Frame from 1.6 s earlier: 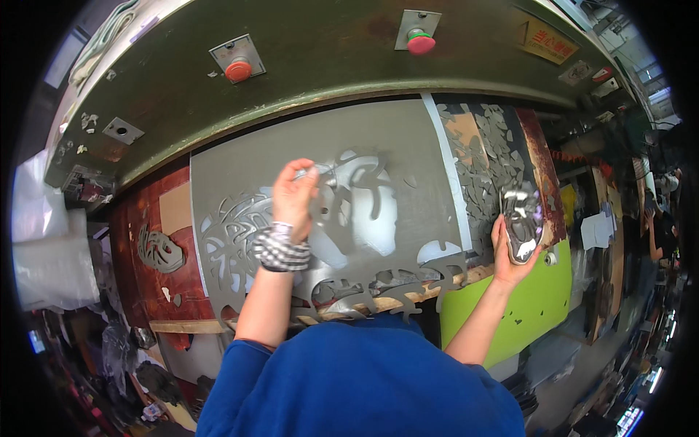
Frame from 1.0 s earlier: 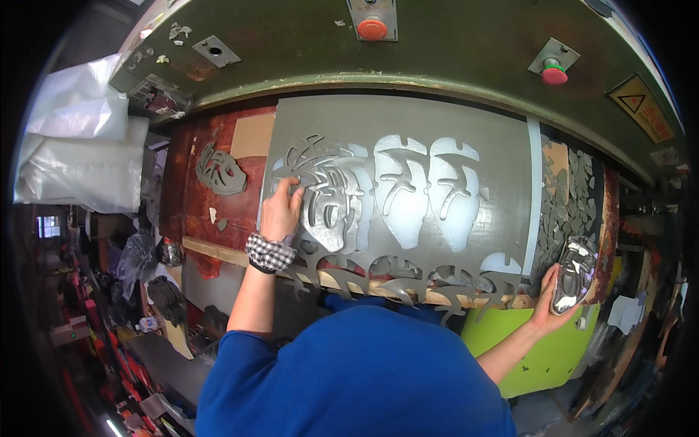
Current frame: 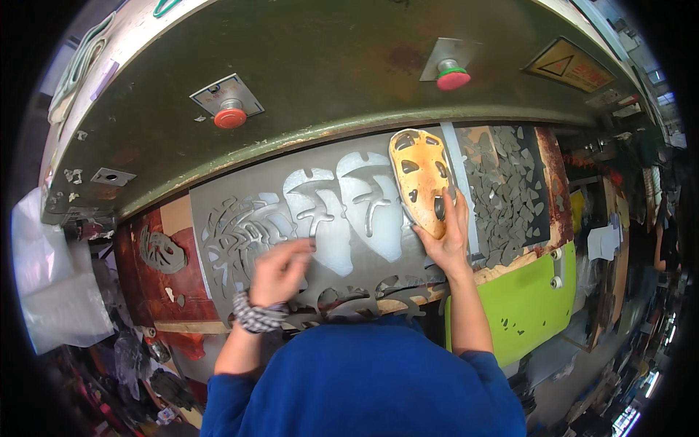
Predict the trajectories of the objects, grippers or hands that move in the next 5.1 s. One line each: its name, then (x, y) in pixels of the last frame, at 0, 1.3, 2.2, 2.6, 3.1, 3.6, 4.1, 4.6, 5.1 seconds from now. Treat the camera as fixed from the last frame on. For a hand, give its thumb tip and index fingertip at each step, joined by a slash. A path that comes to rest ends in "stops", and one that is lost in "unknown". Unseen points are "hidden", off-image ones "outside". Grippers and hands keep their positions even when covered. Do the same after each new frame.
yellow shoe-shaped cutting die: (423, 180) hidden hidden (476, 203) (526, 233) (525, 251) (512, 265) stops
large grey sheet with cutouts: (322, 224) (331, 173) (339, 228) stops
red wooden sliding table: (162, 273) (160, 231) (169, 302) stops
grey cut-out shoe upper: (257, 229) (257, 229) (257, 229) (257, 229) (257, 229) (257, 229) (257, 229) (257, 229) (281, 287)
left hand: (303, 259)/(307, 247) (221, 213)/(221, 218) (247, 216)/(237, 215) (465, 213)/(462, 207) (434, 245)/(435, 234) (438, 286)/(447, 270) (450, 264)/(458, 249) (120, 134)/(152, 105) (296, 332)/(303, 315)
right hand: (417, 228)/(444, 188) (460, 154)/(469, 159) (333, 231)/(334, 223) (463, 228)/(457, 221) (516, 262)/(522, 244) (500, 273)/(527, 261) (444, 283)/(462, 265) (441, 281)/(455, 262) (352, 329)/(346, 314)

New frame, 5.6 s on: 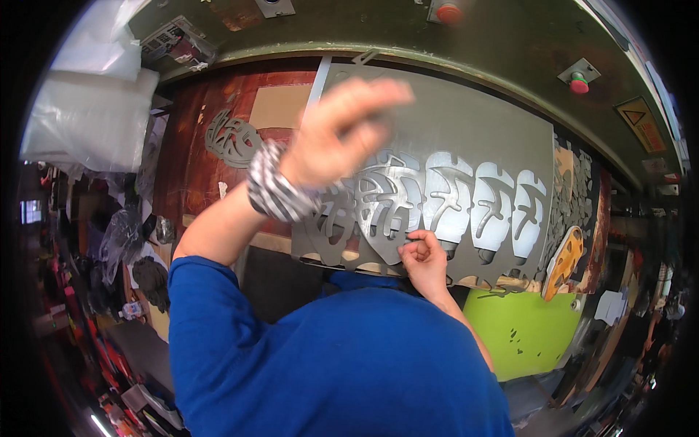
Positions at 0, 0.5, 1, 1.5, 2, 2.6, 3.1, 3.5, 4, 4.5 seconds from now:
large grey sheet with cutouts: (437, 175) (437, 175) (437, 175) (437, 175) (437, 175) (437, 175) (437, 175) (415, 147) (426, 158) (440, 166)
grey cut-out shoe upper: (384, 208) (347, 92) (332, 193) (296, 108) (217, 50) (207, 80) (252, 117) stops
left hand: (380, 142)/(393, 102) (293, 49)/(323, 51) (322, 248)/(347, 246) (244, 104)/(262, 83) (131, 48)/(149, 29) (183, 93)/(174, 78) (291, 164)/(284, 134) (366, 142)/(350, 114) (365, 159)/(348, 130) (370, 164)/(354, 135)
right hand: (399, 249)/(408, 237) (411, 237)/(408, 228) (348, 257)/(349, 252) (350, 252)/(345, 247) (359, 247)/(353, 244) (407, 242)/(402, 223) (485, 208)/(474, 216) (455, 183)/(446, 187) (466, 185)/(455, 184) (518, 198)/(502, 190)

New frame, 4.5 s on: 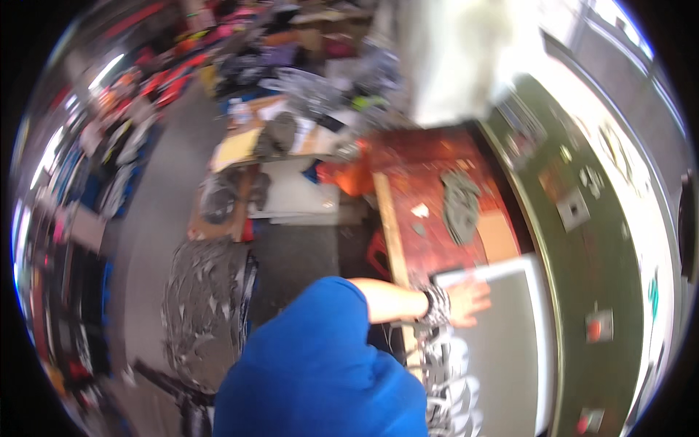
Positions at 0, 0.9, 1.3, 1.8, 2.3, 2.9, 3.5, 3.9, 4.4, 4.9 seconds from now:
yellow shoe-shaped cutting die: hidden (512, 308) (533, 307) (533, 307) (533, 307) (516, 304) (505, 332) (511, 398) (499, 359) (520, 347)
white cutting board: (513, 355) (513, 355) (527, 346) (531, 342) (524, 344) (505, 357) (505, 357) (505, 357) (505, 357) (515, 359)
red wooden sliding table: (437, 208) (437, 208) (468, 207) (471, 200) (495, 207) (444, 209) (444, 209) (444, 209) (444, 209) (472, 205)
left hand: (470, 323)/(486, 302) (481, 302)/(499, 283) (508, 291)/(525, 273) (502, 277)/(501, 270) (498, 270)/(497, 263) (484, 284)/(493, 275) (510, 303)/(502, 306) (492, 288)/(484, 285) (494, 283)/(502, 272) (513, 267)/(517, 260)
right hand: (494, 432)/(490, 421) (482, 321)/(516, 321) (521, 382)/(536, 390) (580, 413)/outside (525, 410)/(537, 422) (485, 313)/(522, 313) (485, 355)/(511, 357) (489, 418)/(504, 417) (472, 384)/(508, 383) (514, 376)/(541, 382)

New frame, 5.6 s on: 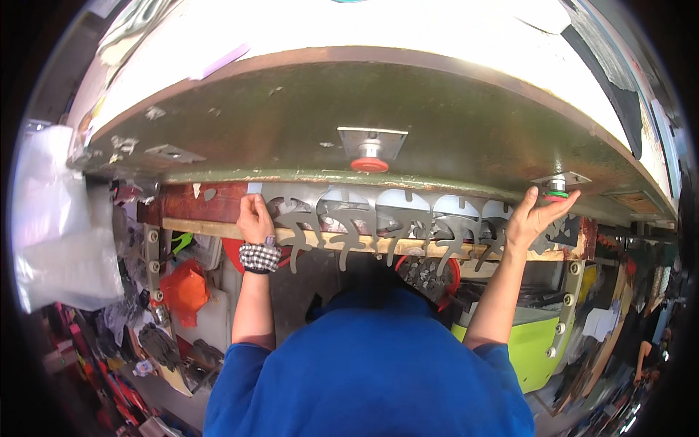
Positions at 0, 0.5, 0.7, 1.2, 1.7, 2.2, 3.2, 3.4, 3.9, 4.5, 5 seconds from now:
yellow shoe-shaped cutting die: (397, 185) (408, 172) (412, 166) (379, 208) (375, 206) (506, 236) (437, 216) (445, 216) hidden hidden (427, 225)
white cutting board: (388, 199) (377, 174) (346, 175) (373, 240) (389, 211) (389, 211) (389, 211) (389, 211) (385, 218) (394, 199) (387, 232)
red wooden sliding table: (202, 202) (208, 190) (199, 214) (199, 262) (205, 265) (205, 265) (202, 229) (202, 222) (199, 211) (204, 216) (203, 302)
left hand: (257, 194)/(258, 199) (290, 191)/(289, 198) (291, 214)/(289, 224) (263, 269)/(257, 263) (329, 216)/(335, 218) (330, 221)/(324, 212) (252, 263)/(248, 256) (251, 258)/(249, 254) (256, 218)/(257, 225) (253, 207)/(255, 220) (233, 247)/(226, 239)
right hand: (528, 190)/(572, 198) (520, 226)/(530, 223) (490, 216)/(505, 205) (371, 255)/(386, 229) (382, 260)/(411, 214) (484, 279)/(514, 260) (434, 252)/(479, 216) (433, 248)/(489, 210) (544, 192)/(587, 206) (501, 239)/(507, 237) (433, 263)/(471, 236)

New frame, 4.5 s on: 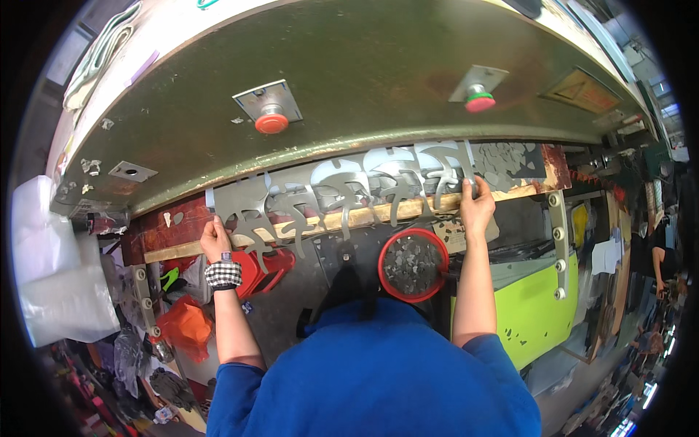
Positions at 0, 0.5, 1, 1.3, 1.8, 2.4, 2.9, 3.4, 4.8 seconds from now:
yellow shoe-shaped cutting die: hidden (373, 181) (453, 203) (548, 236) (531, 270) (517, 293) stops
white cutting board: (344, 172) (344, 211) stops
red wooden sliding table: (169, 229) (186, 307) stops
grey cut-out shoe upper: hidden hidden (418, 202) (405, 233) (406, 242) (259, 217) (267, 283) (122, 212) (192, 264)
left hand: (216, 215)/(222, 228) (203, 254)/(196, 250) (316, 236)/(311, 214) (310, 237)/(309, 217) (415, 262)/(424, 250) (244, 257)/(248, 253) (283, 319)/(289, 310) (75, 234)/(90, 231) (172, 271)/(162, 268)
right hand: (465, 181)/(473, 179) (394, 220)/(422, 179) (453, 246)/(474, 207) (533, 259)/(551, 253) (511, 270)/(531, 266) (380, 300)/(386, 286) (363, 301)/(364, 287) (353, 304)/(350, 284) (378, 293)/(378, 276)

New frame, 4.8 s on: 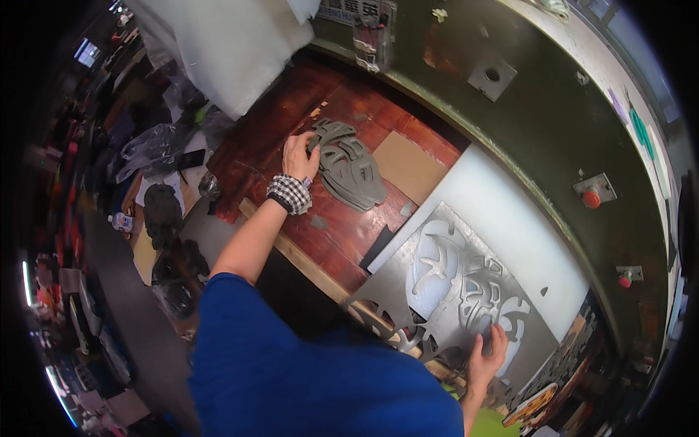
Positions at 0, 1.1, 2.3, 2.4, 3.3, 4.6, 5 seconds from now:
grey cut-out shoe upper: (481, 297) (481, 297) (469, 285) (471, 300) (510, 140) (425, 196) (429, 195)
left hand: (322, 148)/(314, 134) (332, 157)/(327, 145) (458, 339)/(468, 336) (464, 344)/(465, 339) (466, 100)/(474, 113) (440, 198)/(433, 205) (432, 206)/(430, 213)
right hand: (479, 338)/(492, 327) (471, 321)/(480, 311) (501, 340)/(507, 332) (510, 342)/(516, 336) (468, 300)/(491, 278) (452, 301)/(479, 282) (493, 304)/(498, 292)

